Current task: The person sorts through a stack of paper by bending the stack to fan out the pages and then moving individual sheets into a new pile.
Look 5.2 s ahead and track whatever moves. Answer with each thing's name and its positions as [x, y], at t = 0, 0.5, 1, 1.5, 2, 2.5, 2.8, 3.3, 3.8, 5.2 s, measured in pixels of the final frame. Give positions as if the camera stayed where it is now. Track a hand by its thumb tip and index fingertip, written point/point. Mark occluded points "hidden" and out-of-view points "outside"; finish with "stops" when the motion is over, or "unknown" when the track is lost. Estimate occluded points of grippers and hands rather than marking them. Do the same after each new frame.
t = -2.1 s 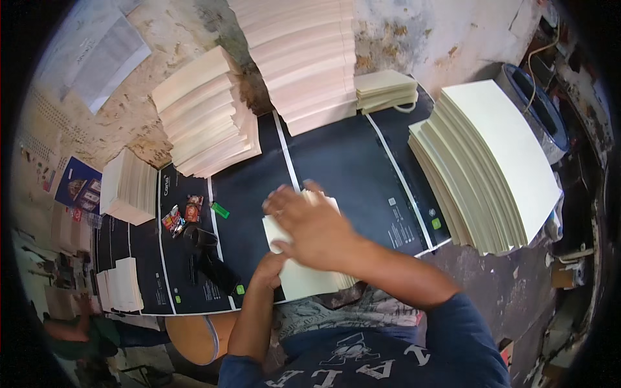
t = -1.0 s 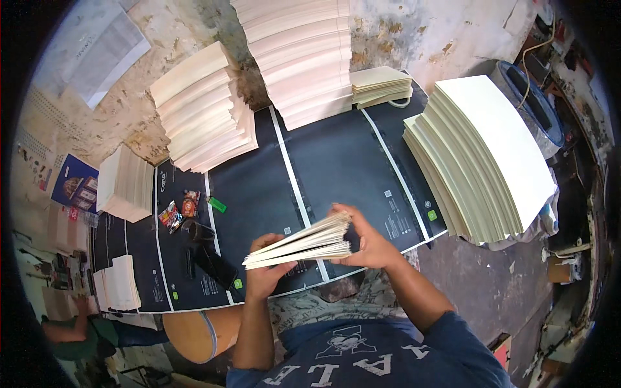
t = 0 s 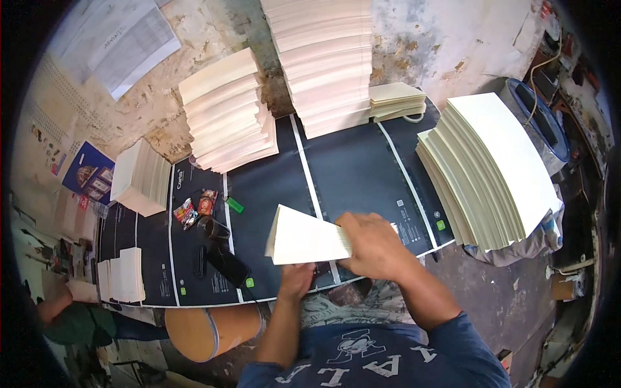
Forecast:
folded bundle of cream paper: [315, 241] [340, 241] [356, 241] [353, 239] [344, 241] [346, 236] [342, 238] [339, 277] [438, 83] [403, 89]
left hand: [313, 264]/[300, 237] [333, 257]/[322, 234] [337, 255]/[324, 244] [328, 255]/[318, 238] [307, 257]/[298, 236] [323, 251]/[304, 230] [320, 255]/[310, 242] [335, 271]/[329, 247] [305, 247]/[295, 232] [304, 255]/[301, 248]
right hand: [341, 256]/[342, 228] [359, 256]/[357, 231] [382, 251]/[382, 229] [390, 243]/[392, 225] [391, 244]/[394, 227] [375, 241]/[384, 218] [371, 244]/[380, 223] [359, 291]/[352, 250] [448, 97]/[463, 105] [491, 177]/[519, 149]

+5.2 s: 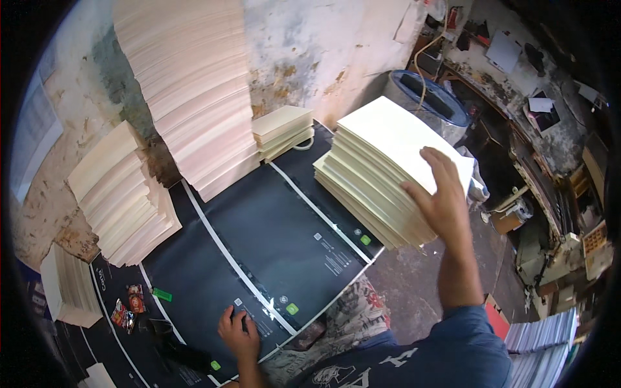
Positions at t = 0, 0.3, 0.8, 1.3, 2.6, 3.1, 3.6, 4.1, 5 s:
bundle of large cream paper sheets: [400, 141] [400, 141] [402, 138] [401, 137] [367, 121] [279, 298] [289, 296] [284, 295] [269, 269]
left hand: [249, 320]/[242, 315] [248, 318]/[242, 313] [247, 317]/[242, 312] [247, 316]/[244, 310] [248, 306]/[246, 300] [248, 332]/[222, 309] [254, 338]/[213, 320] [229, 337]/[218, 329] [228, 311]/[219, 302]
right hand: [403, 188]/[426, 150] [422, 196]/[432, 174] [428, 184]/[432, 167] [429, 181]/[432, 165] [472, 111]/[456, 86] [327, 282]/[310, 271] [346, 277]/[341, 243] [349, 262]/[346, 245] [323, 253]/[323, 235]

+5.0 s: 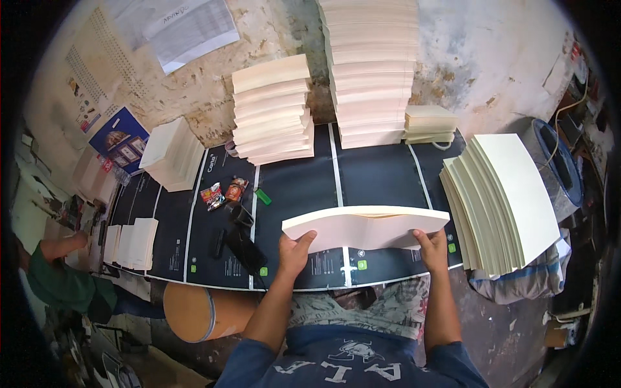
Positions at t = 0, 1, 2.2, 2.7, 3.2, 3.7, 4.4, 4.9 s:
bundle of large cream paper sheets: [365, 225] [369, 209] [359, 213] [357, 215] [357, 214] [352, 225] [359, 226] [358, 228]
left hand: [314, 232]/[311, 223] [357, 262]/[345, 241] [350, 262]/[347, 250] [351, 263]/[350, 252] [353, 266]/[345, 245] [341, 253]/[332, 239] [346, 260]/[334, 241] [341, 259]/[334, 246]
right hand: [416, 231]/[423, 219] [371, 264]/[385, 247] [363, 266]/[376, 246] [354, 271]/[369, 247] [354, 270]/[368, 248] [393, 220]/[386, 208] [401, 191]/[373, 198] [400, 189]/[371, 202]

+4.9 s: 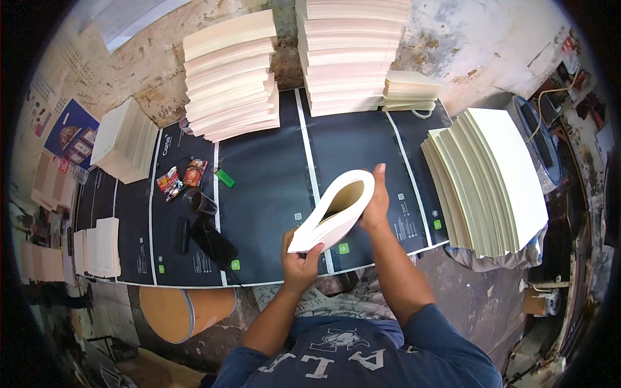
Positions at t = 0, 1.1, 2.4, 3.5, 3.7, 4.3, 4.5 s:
bundle of large cream paper sheets: [335, 210] [331, 228] [336, 226] [324, 221] [323, 204] [300, 230] [313, 220]
left hand: [318, 246]/[309, 232] [320, 258]/[306, 242] [326, 254]/[313, 237] [321, 239]/[311, 225] [318, 234]/[309, 222] [290, 247]/[301, 227] [297, 233]/[300, 220]
right hand: [382, 165]/[349, 180] [387, 161]/[346, 191] [387, 176]/[349, 191] [270, 184]/[273, 134] [351, 203]/[355, 156] [321, 264]/[338, 232] [331, 233]/[348, 205]

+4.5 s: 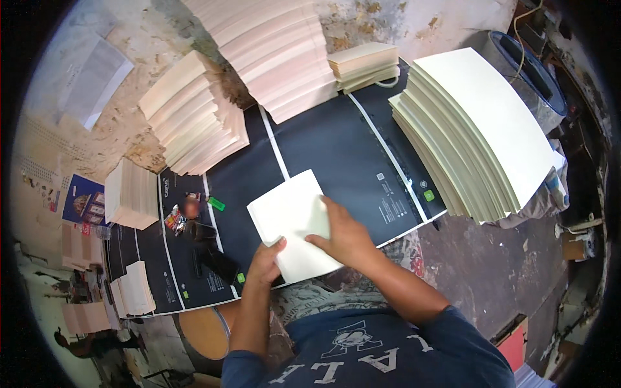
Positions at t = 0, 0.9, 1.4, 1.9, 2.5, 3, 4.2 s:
bundle of large cream paper sheets: [294, 225] [287, 219] [295, 232] [296, 225] [297, 209] [294, 223] [294, 247]
left hand: [284, 240]/[289, 226] [283, 243]/[278, 226] [297, 263]/[270, 238] [287, 249]/[284, 239] [286, 239]/[277, 231] [288, 254]/[281, 235] [280, 252]/[277, 249]
right hand: [306, 235]/[320, 203] [305, 226]/[310, 201] [322, 246]/[313, 220] [319, 235]/[316, 214] [320, 227]/[323, 213] [319, 237]/[318, 219] [283, 196]/[297, 151]

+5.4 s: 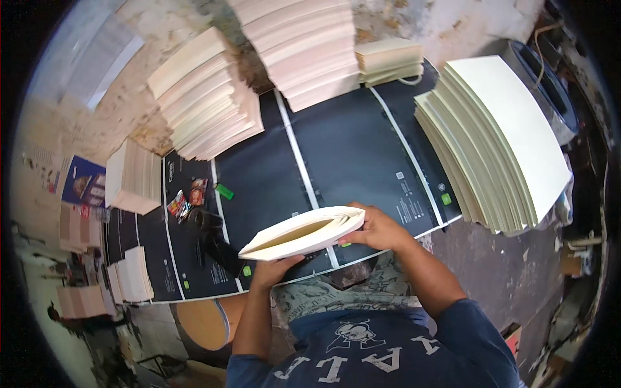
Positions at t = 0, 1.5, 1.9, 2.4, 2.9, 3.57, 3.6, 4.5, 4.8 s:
bundle of large cream paper sheets: [303, 233] [318, 207] [314, 207] [320, 204] [318, 201] [316, 197] [315, 196] stops
left hand: [301, 257]/[294, 238] [335, 218]/[323, 199] [319, 216]/[305, 196] [314, 217]/[295, 193] [314, 221]/[292, 197] [327, 223]/[308, 200] [327, 222]/[308, 200] [320, 218]/[314, 195] [321, 222]/[316, 200]
right hand: [339, 245]/[333, 218] [351, 211]/[366, 207] [344, 199]/[352, 185] [332, 180]/[333, 187] [319, 197]/[320, 189] [329, 192]/[331, 191] [330, 191]/[332, 191] [300, 258]/[305, 211] [305, 251]/[308, 208]

